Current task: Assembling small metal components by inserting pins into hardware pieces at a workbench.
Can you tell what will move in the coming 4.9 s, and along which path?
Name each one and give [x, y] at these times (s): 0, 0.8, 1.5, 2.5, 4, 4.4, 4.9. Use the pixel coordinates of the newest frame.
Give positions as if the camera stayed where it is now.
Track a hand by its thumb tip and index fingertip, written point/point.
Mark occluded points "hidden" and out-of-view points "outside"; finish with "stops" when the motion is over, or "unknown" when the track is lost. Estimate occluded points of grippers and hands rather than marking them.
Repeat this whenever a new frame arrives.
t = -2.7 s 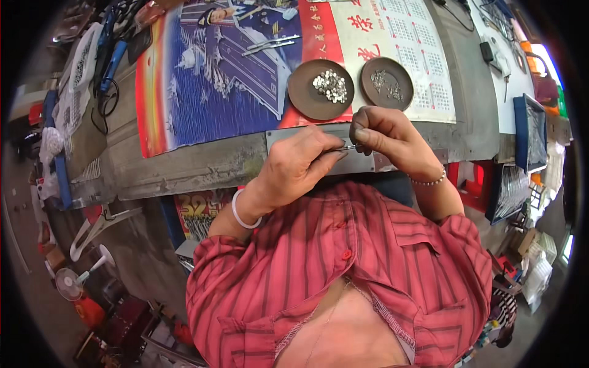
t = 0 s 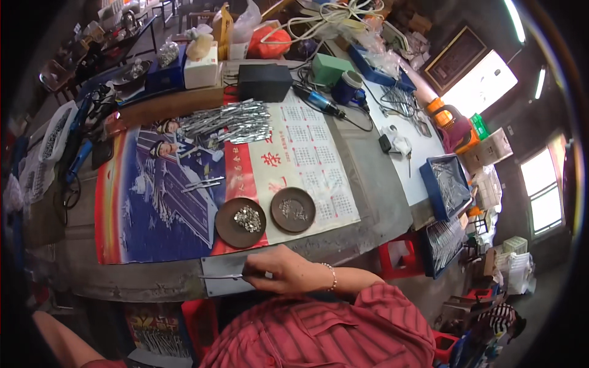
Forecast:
slim metal hardware piece with pin joint: [225, 277] [262, 248] [261, 242] [236, 241] [242, 252] [257, 250] [255, 242]
right hand: [253, 281]/[257, 271] [270, 244]/[272, 243] [269, 243]/[270, 240] [259, 246]/[261, 240] [250, 244]/[259, 245] [260, 248]/[267, 252] [262, 238]/[261, 240]

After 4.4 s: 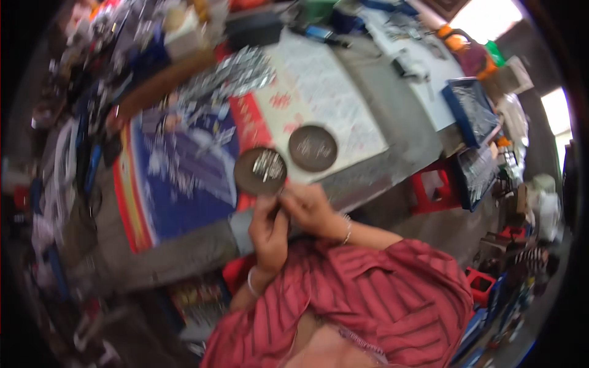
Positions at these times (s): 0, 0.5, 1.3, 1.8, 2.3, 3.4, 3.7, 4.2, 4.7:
slim metal hardware piece with pin joint: [278, 201] [274, 192] [269, 181] [273, 183] [282, 190] [293, 197] [277, 198] [278, 208] [274, 214]
left hand: [283, 210]/[282, 201] [278, 195]/[274, 179] [266, 191]/[266, 173] [274, 194]/[267, 174] [281, 203]/[274, 181] [291, 209]/[288, 190] [282, 214]/[274, 192] [281, 222]/[273, 212] [267, 216]/[268, 201]
right hand: [281, 198]/[289, 201] [282, 187]/[281, 190] [282, 172]/[279, 167] [278, 182]/[281, 172] [285, 188]/[287, 179] [321, 133]/[312, 145] [288, 188]/[301, 146] [279, 191]/[296, 152] [313, 164]/[325, 142]

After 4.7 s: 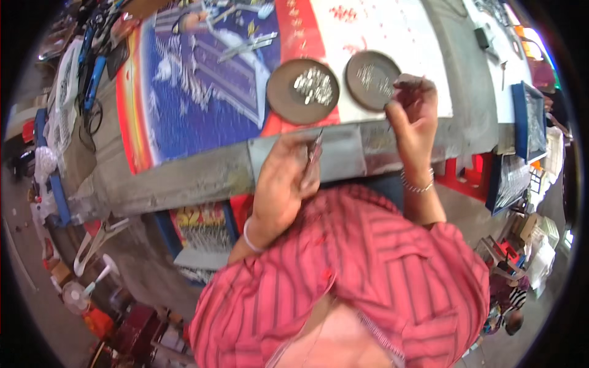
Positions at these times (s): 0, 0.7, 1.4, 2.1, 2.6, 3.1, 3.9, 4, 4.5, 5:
slim metal hardware piece with pin joint: [312, 155] [333, 138] [305, 127] [265, 115] [319, 137] [332, 166] [324, 165] [324, 163] [346, 153] [330, 153]
small bunch of silver metal strips: [248, 46] [248, 46] [248, 46] outside [304, 6] [304, 6] [304, 6] [304, 6] [304, 6] hidden
left hand: [303, 155]/[308, 136] [321, 146]/[332, 139] [298, 159]/[309, 148] [256, 126]/[262, 106] [314, 156]/[311, 124] [326, 181]/[322, 154] [315, 177]/[310, 156] [315, 174]/[312, 154] [338, 174]/[340, 139] [324, 173]/[322, 147]
right hand: [379, 104]/[400, 82] [386, 136]/[392, 136] [306, 65]/[310, 52] [303, 8]/outside [311, 144]/[327, 127] [331, 165]/[342, 158] [321, 170]/[333, 161] [322, 167]/[332, 157] [353, 135]/[350, 139] [330, 162]/[331, 153]

